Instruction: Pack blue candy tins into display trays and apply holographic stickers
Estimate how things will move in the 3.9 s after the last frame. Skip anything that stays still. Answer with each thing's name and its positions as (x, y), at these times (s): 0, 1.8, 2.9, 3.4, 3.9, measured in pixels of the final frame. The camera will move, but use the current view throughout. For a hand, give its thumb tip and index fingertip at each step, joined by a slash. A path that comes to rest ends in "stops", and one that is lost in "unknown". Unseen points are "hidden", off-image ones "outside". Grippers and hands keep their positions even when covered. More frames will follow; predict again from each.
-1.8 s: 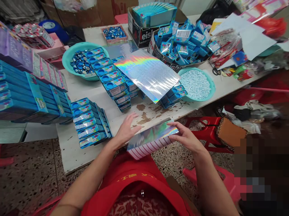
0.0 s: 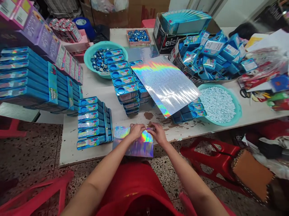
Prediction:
small holographic sticker sheet: (134, 142) (148, 154) (154, 147) (152, 152) (148, 162)
left hand: (146, 128)/(145, 129) (134, 143)/(127, 137) (139, 147)/(129, 130) (134, 151)/(134, 141) (133, 150)/(136, 141)
right hand: (148, 130)/(150, 124) (164, 139)/(144, 135) (174, 153)/(176, 148) (171, 160)/(172, 153) (170, 155)/(169, 155)

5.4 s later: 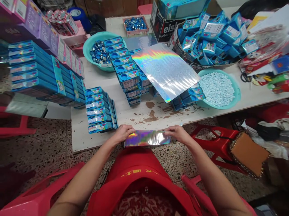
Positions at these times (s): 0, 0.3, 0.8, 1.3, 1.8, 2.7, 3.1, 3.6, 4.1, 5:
small holographic sticker sheet: (147, 138) (151, 140) (177, 141) (147, 144) (145, 136) (133, 142) (118, 148) (114, 148) (114, 148) (117, 147)
left hand: (137, 130)/(133, 136) (137, 132)/(136, 134) (140, 121)/(140, 121) (147, 130)/(150, 129) (145, 120)/(143, 125) (117, 138)/(118, 140) (93, 145)/(95, 143) (109, 127)/(108, 121) (106, 141)/(107, 142) (101, 146)/(103, 147)
right hand: (163, 134)/(162, 134) (168, 132)/(168, 133) (192, 145)/(192, 146) (153, 125)/(156, 118) (153, 116)/(151, 118) (142, 122)/(143, 122) (123, 127)/(126, 129) (108, 127)/(113, 129) (119, 128)/(122, 125) (128, 143)/(128, 145)

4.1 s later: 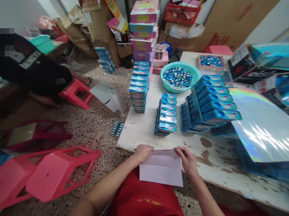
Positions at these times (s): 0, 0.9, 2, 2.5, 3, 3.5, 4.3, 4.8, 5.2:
small holographic sticker sheet: (161, 167) (162, 167) (157, 152) (156, 150) (159, 151) (164, 157) (115, 174) (158, 161) (157, 153)
left hand: (152, 154)/(152, 154) (151, 157)/(149, 158) (178, 148)/(176, 149) (177, 146)/(175, 149) (176, 146)/(175, 148) (161, 142)/(154, 148) (92, 182)/(103, 173) (146, 153)/(148, 153) (169, 151)/(168, 148)
right hand: (176, 150)/(176, 148) (173, 170)/(170, 171) (181, 150)/(179, 149) (179, 153)/(177, 145) (180, 156)/(178, 150) (180, 157)/(178, 159) (122, 176)/(121, 161) (172, 156)/(170, 157) (177, 153)/(175, 153)

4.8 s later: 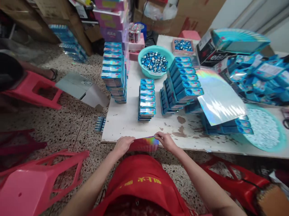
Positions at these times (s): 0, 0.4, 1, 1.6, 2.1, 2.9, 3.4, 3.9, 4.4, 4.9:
small holographic sticker sheet: (144, 145) (143, 138) (142, 137) (143, 137) (140, 132) (142, 133) (142, 133) (142, 133) (143, 135) (144, 135)
holographic sticker strip: hidden hidden hidden hidden (169, 131) (144, 92) stops
left hand: (132, 141)/(134, 141) (152, 134)/(152, 131) (155, 128)/(155, 131) (154, 129)/(154, 131) (164, 129)/(166, 122) (140, 86)/(140, 87) (137, 86)/(138, 84) unknown
right hand: (155, 137)/(154, 138) (159, 134)/(158, 134) (159, 137)/(157, 130) (159, 136)/(158, 134) (176, 125)/(177, 128) (149, 84)/(149, 86) (148, 85)/(148, 85) (149, 84)/(153, 82) (156, 131)/(156, 128) (156, 133)/(156, 134)

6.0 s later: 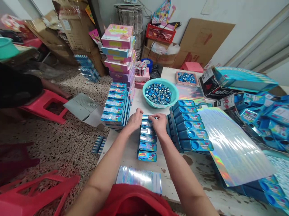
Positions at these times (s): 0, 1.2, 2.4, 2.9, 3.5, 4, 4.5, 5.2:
display tray of six blue candy tins: (148, 137) (150, 148) (111, 94) (109, 89) stops
holographic sticker strip: (146, 117) (112, 67) stops
left hand: (140, 114)/(143, 113) (138, 138)/(144, 128) (100, 87)/(118, 91) unknown
right hand: (150, 116)/(151, 116) (163, 144)/(151, 136) (124, 89)/(111, 92) (127, 104)/(119, 105) (148, 141)/(145, 138) (156, 178)/(156, 173) (154, 180)/(151, 173) (160, 183)/(163, 187)

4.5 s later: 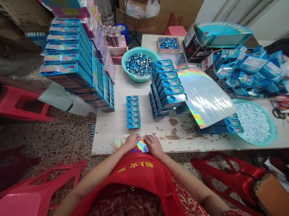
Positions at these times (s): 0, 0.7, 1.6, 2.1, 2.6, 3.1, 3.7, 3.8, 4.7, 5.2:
small holographic sticker sheet: (135, 146) (131, 146) (128, 144) (128, 144) (131, 146) (130, 145) (131, 143) (131, 143) (131, 143) (128, 144)
holographic sticker strip: hidden (143, 141) (132, 126) stops
holographic sticker strip: hidden hidden hidden hidden hidden (140, 138) (137, 133) (134, 127) (133, 121) (133, 121)
left hand: (140, 137)/(140, 140) (143, 139)/(145, 134) (127, 126)/(126, 125) (125, 125)/(126, 123) (137, 142)/(138, 140) (137, 136)/(137, 140) (134, 133)/(134, 136) (131, 129)/(132, 131) (130, 131)/(126, 126) (133, 138)/(133, 141)
right hand: (145, 143)/(142, 139) (146, 140)/(149, 142) (134, 125)/(135, 126) (133, 124)/(140, 122) (143, 138)/(143, 137) (141, 143)/(140, 141) (137, 130)/(139, 132) (135, 126)/(137, 128) (139, 117)/(142, 115) (139, 141)/(136, 138)

